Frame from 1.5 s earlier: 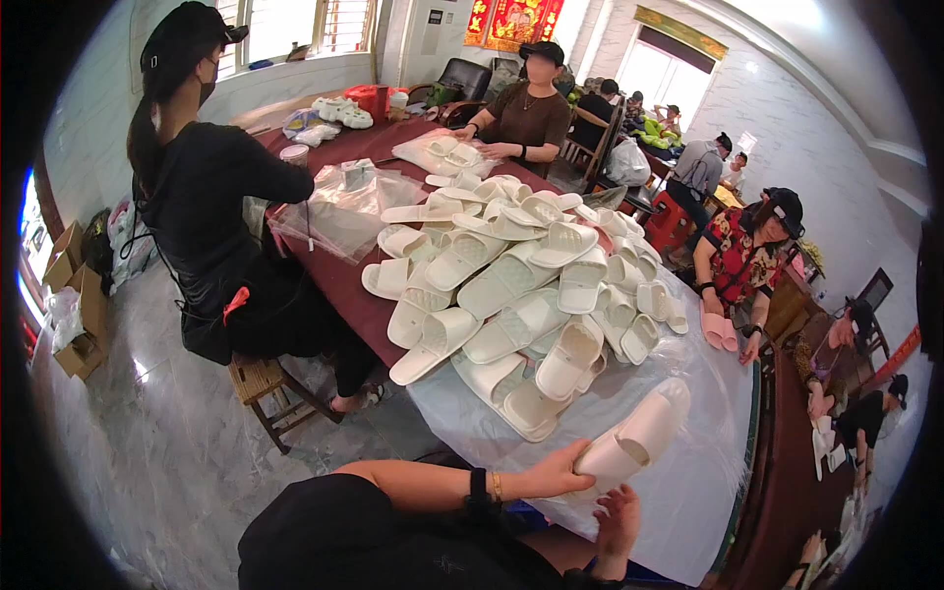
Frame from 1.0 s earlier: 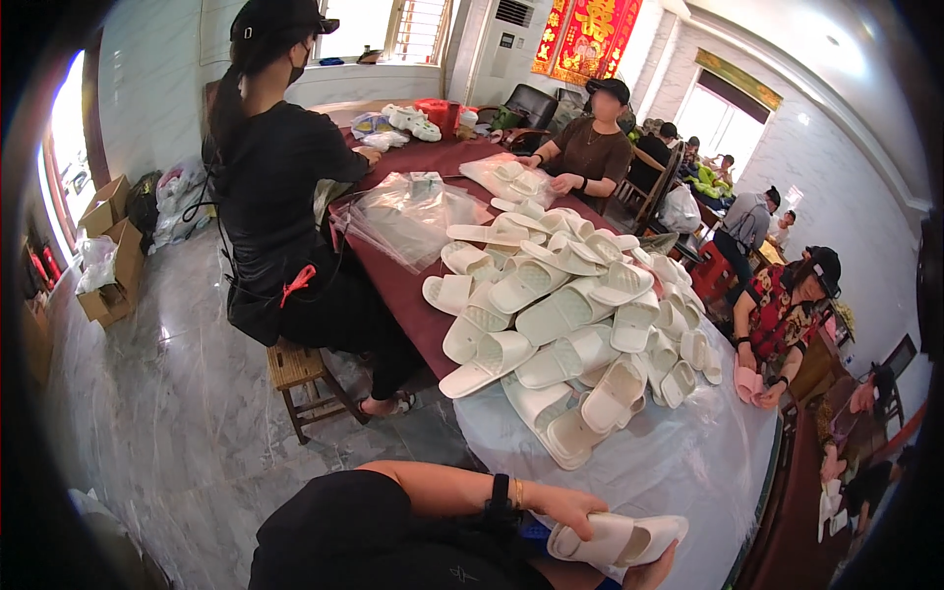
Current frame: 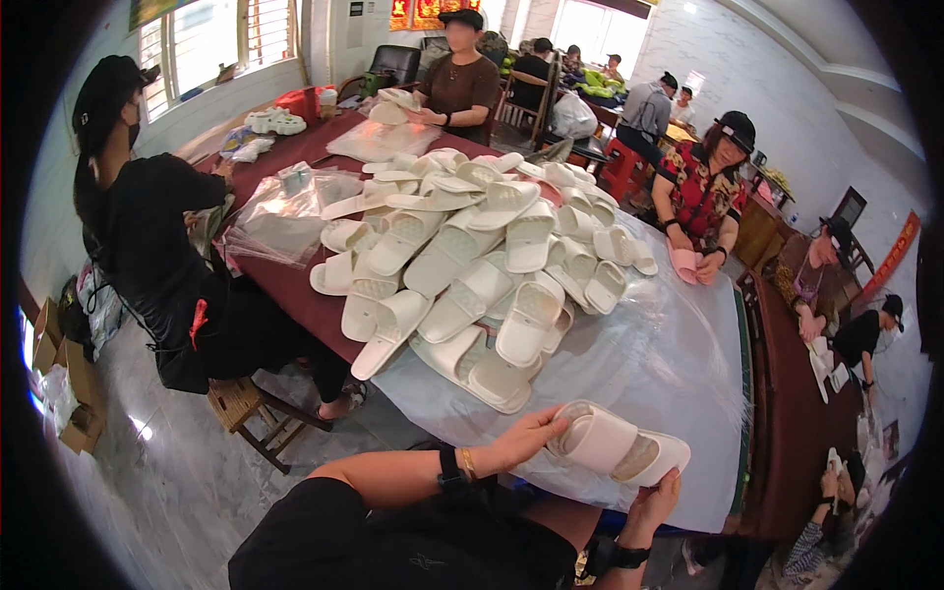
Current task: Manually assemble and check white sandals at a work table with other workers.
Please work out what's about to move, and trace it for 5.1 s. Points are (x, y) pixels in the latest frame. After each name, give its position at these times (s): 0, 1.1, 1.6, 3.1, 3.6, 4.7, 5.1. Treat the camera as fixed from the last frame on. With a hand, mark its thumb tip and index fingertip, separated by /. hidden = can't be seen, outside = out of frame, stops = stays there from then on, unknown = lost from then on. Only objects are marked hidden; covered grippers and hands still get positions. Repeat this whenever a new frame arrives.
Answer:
white slide sandal: (608, 441) (562, 431) (566, 445) (569, 430) (562, 444) stops
white slide sandal: (649, 456) (608, 447) (615, 439) stops
left hand: (566, 422)/(577, 411) (557, 438)/(558, 400) (567, 442)/(572, 405) (556, 401)/(559, 389) (586, 395)/(576, 397) (590, 399)/(586, 399) (589, 404)/(581, 401)
right hand: (679, 469)/(669, 459) (615, 440)/(624, 426) (655, 407)/(656, 399) (580, 470)/(583, 473) (578, 437)/(580, 439) (589, 433)/(591, 431) (590, 432)/(595, 433)

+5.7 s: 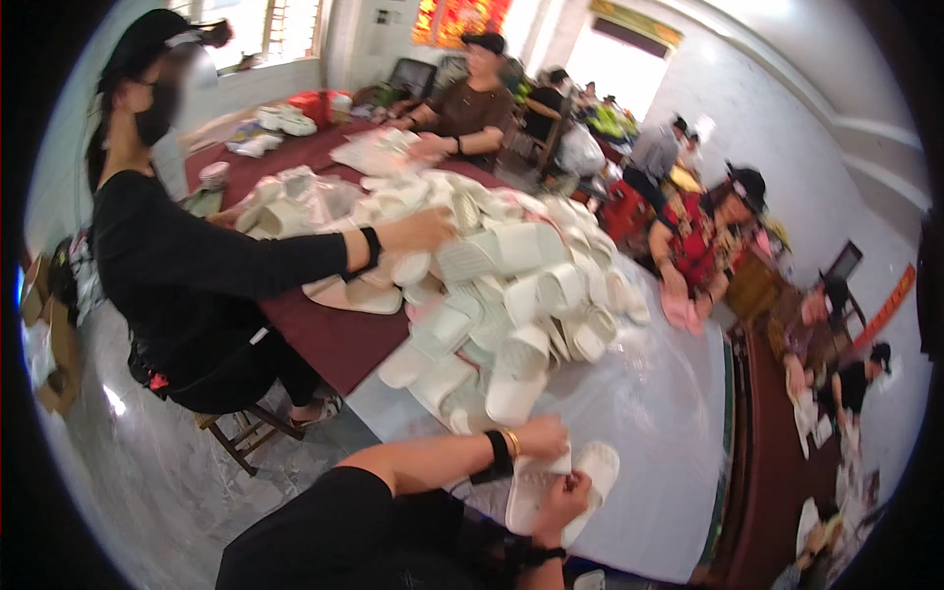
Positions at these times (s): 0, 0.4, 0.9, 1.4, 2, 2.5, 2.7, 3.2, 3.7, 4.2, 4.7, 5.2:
left hand: (560, 448)/(554, 441) (544, 415)/(547, 405) (569, 436)/(560, 427) (581, 430)/(576, 429) (582, 425)/(576, 424) (589, 446)/(583, 442) (594, 444)/(587, 441) (607, 454)/(605, 451) (606, 444)/(605, 447) (594, 439)/(596, 443) (589, 435)/(587, 442) (589, 437)/(588, 448)
right hand: (564, 475)/(572, 471) (557, 469)/(571, 464) (552, 470)/(568, 463) (562, 475)/(575, 466) (577, 522)/(581, 517) (528, 514)/(530, 510) (566, 504)/(565, 498) (576, 494)/(576, 488) (580, 495)/(582, 487) (593, 446)/(594, 438) stops

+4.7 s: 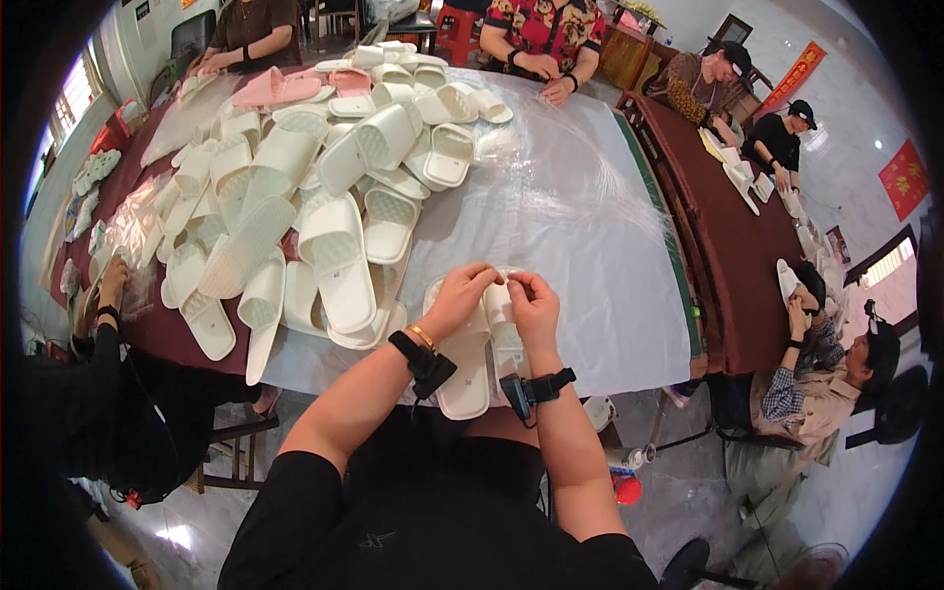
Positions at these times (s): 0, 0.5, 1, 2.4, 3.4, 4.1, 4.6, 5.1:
left hand: (491, 274)/(496, 283) (491, 277)/(499, 290) (491, 280)/(498, 293) (486, 282)/(491, 293) (501, 282)/(497, 278) (506, 284)/(500, 281) (502, 280)/(495, 282) (496, 355)/(478, 345)
right hand: (513, 281)/(509, 276) (508, 285)/(507, 280) (509, 286)/(507, 282) (501, 287)/(500, 283) (510, 288)/(508, 282) (512, 289)/(514, 284) (518, 286)/(520, 283) (557, 301)/(558, 295)

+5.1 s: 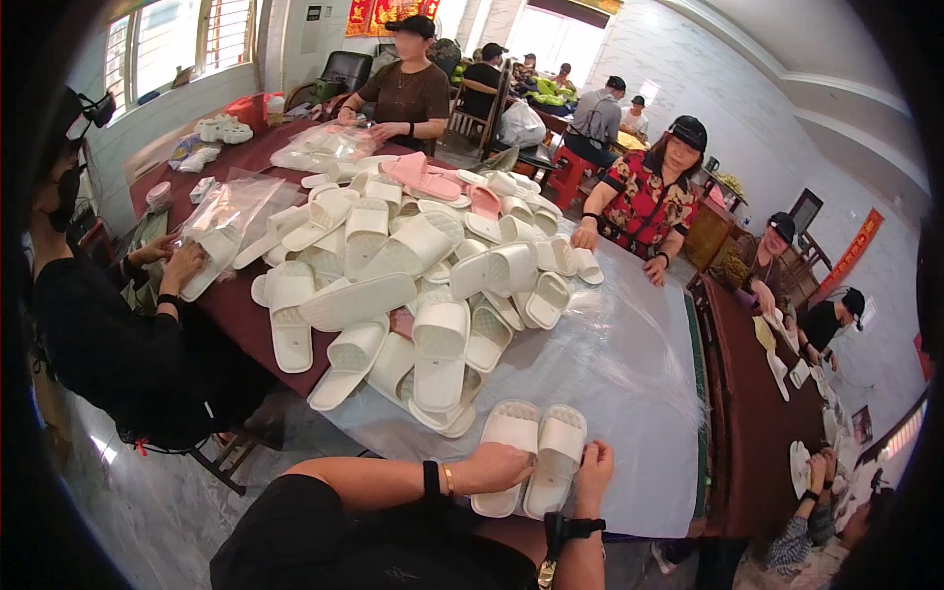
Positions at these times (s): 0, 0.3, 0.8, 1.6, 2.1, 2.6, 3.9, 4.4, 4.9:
white slide sandal: (504, 454) (508, 437) (521, 390) hidden hidden hidden hidden hidden hidden
white slide sandal: (555, 460) (551, 460) (575, 395) hidden hidden hidden hidden hidden hidden
left hand: (536, 473)/(522, 461) (538, 456)/(521, 450) (538, 373)/(522, 365) outside outside outside outside outside outside
right hand: (596, 447)/(598, 443) (597, 449)/(587, 450) (612, 454)/(603, 452) (603, 461)/(601, 458) (587, 457)/(585, 452) (593, 458)/(592, 454) (589, 459)/(587, 454) (712, 458)/(713, 454) (758, 467)/(758, 465)

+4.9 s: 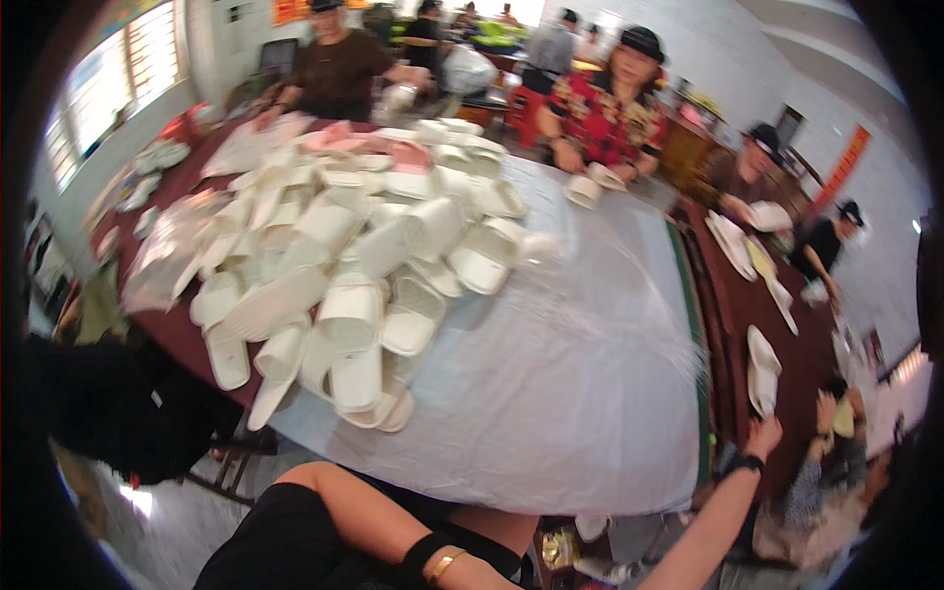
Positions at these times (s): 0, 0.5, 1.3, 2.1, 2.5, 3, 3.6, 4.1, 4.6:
white slide sandal: (763, 369) (766, 371) (512, 451) (467, 446) (475, 441) (466, 432) stops
white slide sandal: (763, 381) (767, 381) (532, 430) (569, 456) (524, 455) (515, 450) stops
left hand: outside outside (498, 470)/(504, 460) (461, 388)/(469, 367) (495, 415)/(490, 378) (485, 425)/(483, 385) (477, 434)/(481, 397) (475, 435)/(478, 399) (474, 427)/(478, 381)
right hand: (770, 410)/(770, 407) (778, 405)/(778, 404) (514, 503)/(515, 496) (606, 444)/(630, 416) (560, 439)/(571, 405) (582, 370)/(586, 342) (570, 353)/(573, 350) (560, 368)/(561, 364) (520, 432)/(522, 425)

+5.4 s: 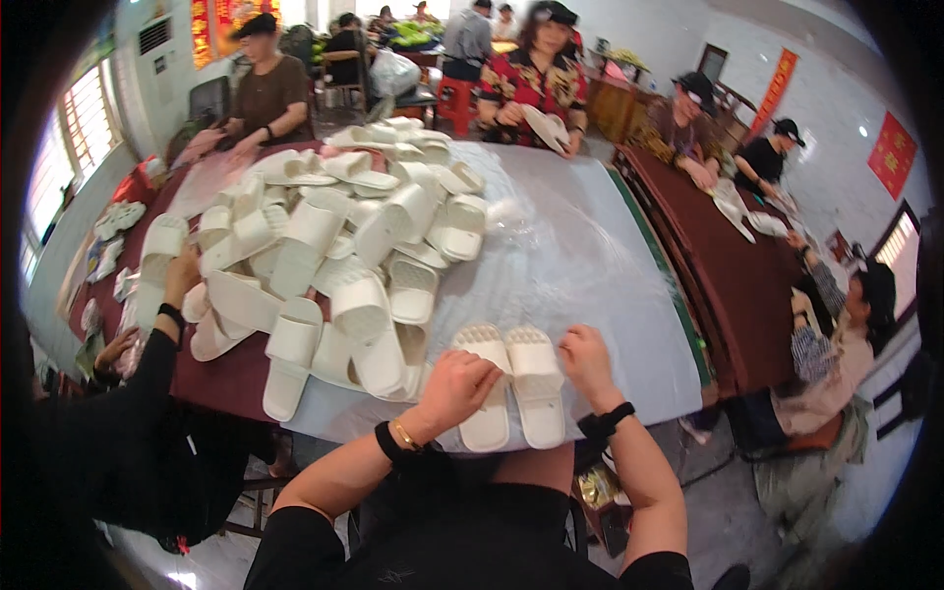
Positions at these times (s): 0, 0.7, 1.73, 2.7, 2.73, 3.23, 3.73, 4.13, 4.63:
white slide sandal: (292, 355) (292, 355) (292, 355) (292, 355) (284, 360) (273, 347) (229, 194) hidden hidden
white slide sandal: (367, 327) (367, 327) (367, 327) (367, 327) (367, 327) (335, 338) (258, 186) hidden hidden
left hand: (496, 375)/(487, 377) (431, 378)/(432, 379) (464, 407)/(457, 405) (340, 361)/(295, 347) (347, 356)/(298, 339) (313, 337)/(303, 321) (245, 171)/(227, 144) (418, 327)/(417, 306) (471, 343)/(469, 338)
right hand: (562, 348)/(562, 345) (571, 303)/(568, 292) (496, 425)/(491, 420) (537, 400)/(530, 406) (536, 399)/(529, 404) (539, 390)/(533, 396) (540, 395)/(534, 400) (529, 400)/(523, 408) (501, 404)/(498, 417)

